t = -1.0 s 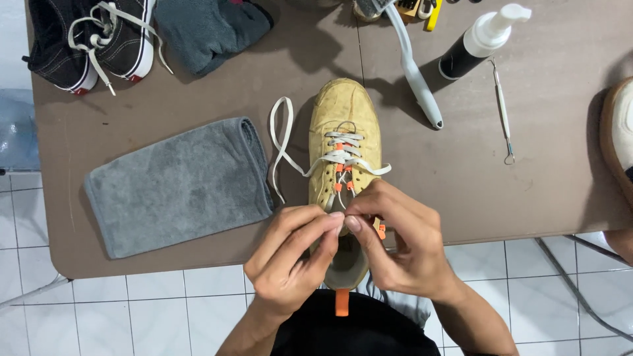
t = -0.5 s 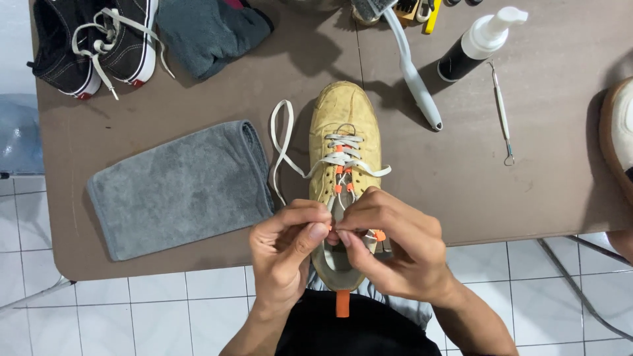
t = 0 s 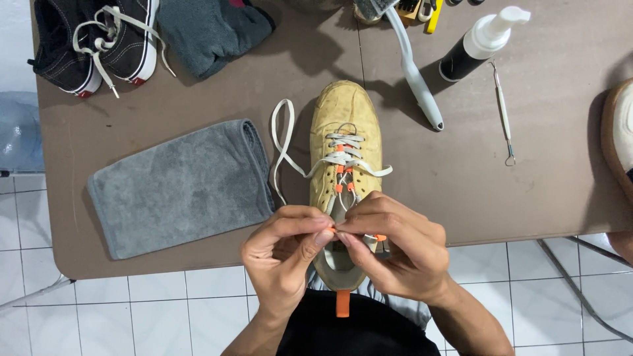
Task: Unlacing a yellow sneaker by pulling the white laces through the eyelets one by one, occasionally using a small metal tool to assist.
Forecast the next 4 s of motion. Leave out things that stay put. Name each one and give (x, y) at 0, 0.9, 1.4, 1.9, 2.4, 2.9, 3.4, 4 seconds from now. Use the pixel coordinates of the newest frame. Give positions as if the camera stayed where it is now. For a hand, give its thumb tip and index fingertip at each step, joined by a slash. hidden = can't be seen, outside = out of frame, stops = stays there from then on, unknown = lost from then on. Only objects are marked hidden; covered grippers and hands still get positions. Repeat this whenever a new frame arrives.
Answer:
left hand: (330, 233)/(325, 226) (337, 233)/(329, 226) (335, 231)/(332, 222) (338, 234)/(335, 221) (335, 237)/(331, 230) (327, 234)/(326, 227) (325, 232)/(325, 225) (323, 256)/(321, 258)
right hand: (340, 232)/(345, 225) (348, 226)/(346, 227) (349, 224)/(345, 230) (351, 229)/(346, 232) (348, 234)/(343, 232) (340, 240)/(348, 228) (336, 235)/(342, 235) (333, 257)/(338, 257)

